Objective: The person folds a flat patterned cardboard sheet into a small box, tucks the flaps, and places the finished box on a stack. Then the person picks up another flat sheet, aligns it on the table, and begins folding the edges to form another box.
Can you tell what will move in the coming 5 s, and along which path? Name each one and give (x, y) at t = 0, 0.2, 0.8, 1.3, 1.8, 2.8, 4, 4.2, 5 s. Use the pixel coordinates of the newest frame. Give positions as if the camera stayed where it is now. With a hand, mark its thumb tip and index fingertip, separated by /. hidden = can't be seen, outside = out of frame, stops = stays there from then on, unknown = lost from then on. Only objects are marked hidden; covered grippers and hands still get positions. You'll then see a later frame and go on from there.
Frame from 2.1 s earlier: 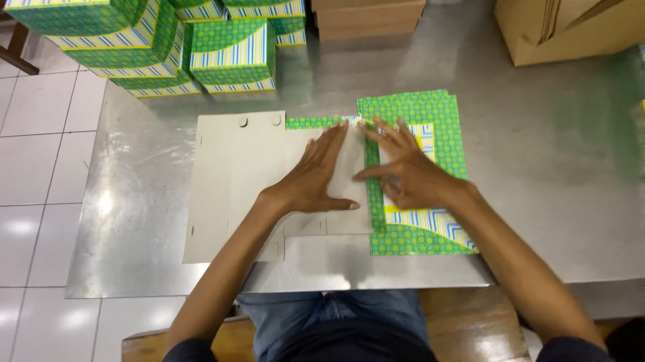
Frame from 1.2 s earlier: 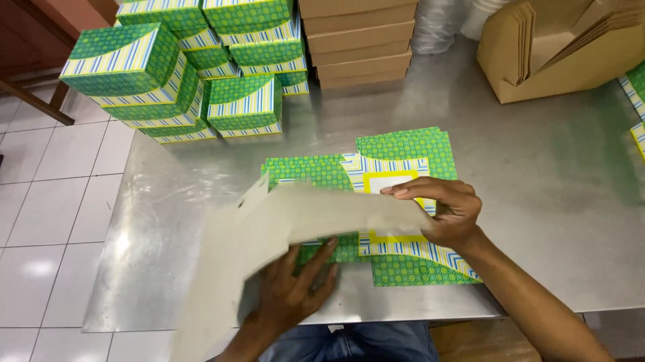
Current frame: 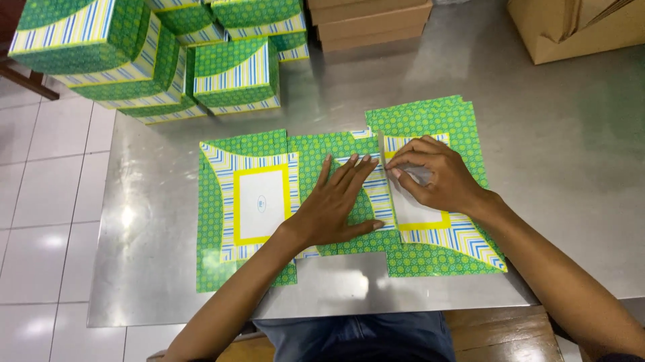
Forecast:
left hand: (382, 225)/(378, 163) (382, 226)/(381, 172) (380, 231)/(374, 185) (375, 223)/(370, 179) (376, 224)/(372, 182) (375, 223)/(369, 181) (377, 224)/(370, 154) (378, 224)/(369, 154) (380, 257)/(361, 148)
right hand: (396, 171)/(388, 170) (392, 179)/(383, 172) (376, 202)/(376, 172) (385, 285)/(381, 240) (378, 227)/(380, 192) (380, 229)/(380, 193) (369, 179)/(374, 147) (371, 197)/(377, 163) (406, 205)/(391, 202)

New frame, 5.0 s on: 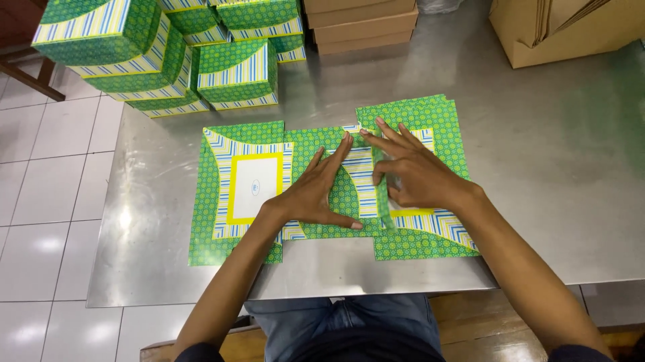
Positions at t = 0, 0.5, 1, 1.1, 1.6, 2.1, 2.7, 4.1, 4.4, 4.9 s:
green patterned cardboard box sheet with gray back: (287, 186) (297, 191) (278, 175) (280, 176) (309, 205) (301, 217) (297, 215) (286, 215) (278, 203) (278, 202)
left hand: (365, 233)/(349, 134) (331, 231)/(323, 163) (278, 184)/(295, 147) (282, 173)/(292, 127) (316, 148)/(297, 118) (389, 224)/(373, 159) (389, 226)/(371, 162) (353, 245)/(357, 178) (343, 237)/(349, 176) (363, 205)/(358, 159)
right hand: (391, 189)/(377, 186) (406, 157)/(377, 154) (386, 153)/(384, 153) (387, 151)/(389, 151) (395, 151)/(394, 157) (383, 175)/(378, 159) (371, 168)/(369, 143) (393, 200)/(387, 166) (404, 215)/(372, 202) (388, 228)/(381, 222)

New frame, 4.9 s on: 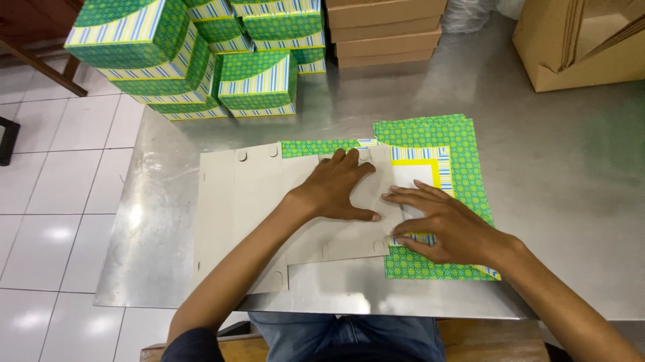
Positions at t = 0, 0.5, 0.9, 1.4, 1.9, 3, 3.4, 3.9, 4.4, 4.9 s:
right hand: (400, 245)/(393, 238) (391, 229)/(371, 169) (382, 238)/(381, 186) (376, 240)/(379, 184) (393, 232)/(383, 193) (377, 239)/(376, 181) (389, 234)/(378, 189) (387, 236)/(380, 192) (369, 239)/(376, 188) (389, 233)/(381, 192)

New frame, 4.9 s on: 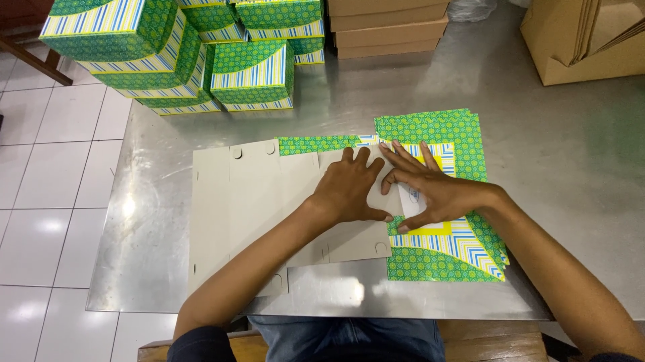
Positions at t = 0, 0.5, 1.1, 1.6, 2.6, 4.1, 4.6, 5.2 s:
left hand: (386, 217)/(375, 168) (389, 221)/(368, 142) (391, 222)/(382, 146) (388, 224)/(390, 178) (381, 242)/(392, 193) stops
right hand: (394, 237)/(385, 193) (389, 241)/(389, 191) (403, 156)/(403, 147) (397, 157)/(394, 134) (379, 178)/(388, 135) (381, 175)/(388, 136) (403, 176)/(389, 140) (392, 179)/(389, 136)

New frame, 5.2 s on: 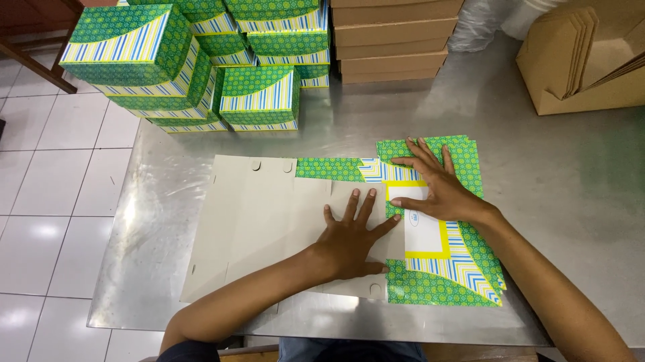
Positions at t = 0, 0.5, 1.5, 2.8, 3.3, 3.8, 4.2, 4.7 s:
green patterned cardboard box sheet with gray back: (290, 230) (291, 231) (290, 232) (302, 243) (309, 249) (306, 250) (301, 248) (298, 247)
left hand: (385, 269)/(395, 220) (385, 270)/(395, 220) (385, 271)/(395, 221) (409, 294)/(408, 288) (415, 297)/(424, 289) (401, 296)/(414, 290) (404, 297)/(407, 282) (392, 287)/(381, 282)
right hand: (393, 204)/(391, 162) (381, 201)/(395, 160) (391, 205)/(389, 163) (410, 186)/(404, 182) (426, 190)/(404, 182) (406, 198)/(404, 188) (400, 197)/(402, 189) (389, 205)/(390, 200)

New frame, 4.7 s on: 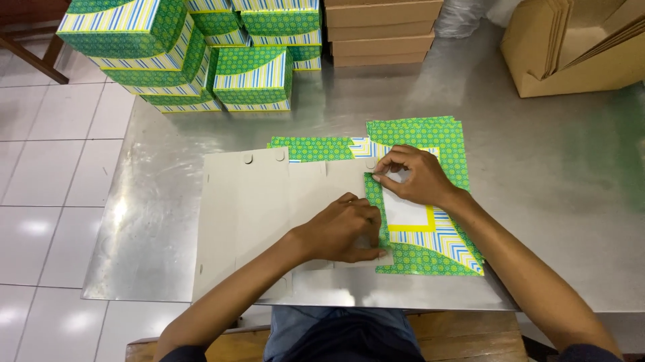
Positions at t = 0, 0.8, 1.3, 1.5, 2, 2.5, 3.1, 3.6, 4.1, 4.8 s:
left hand: (379, 253)/(369, 249) (376, 236)/(375, 199) (369, 263)/(374, 204) (380, 255)/(373, 207) (370, 239)/(370, 206) (368, 236)/(372, 205) (369, 234)/(373, 203) (367, 235)/(370, 205) (368, 238)/(370, 204) (369, 230)/(372, 202)
right hand: (378, 177)/(379, 172) (376, 175)/(375, 131) (357, 180)/(366, 122) (349, 177)/(366, 122) (367, 177)/(369, 123) (376, 178)/(371, 124) (355, 181)/(372, 118) (371, 179)/(373, 114) (375, 231)/(370, 152) (372, 244)/(365, 161)

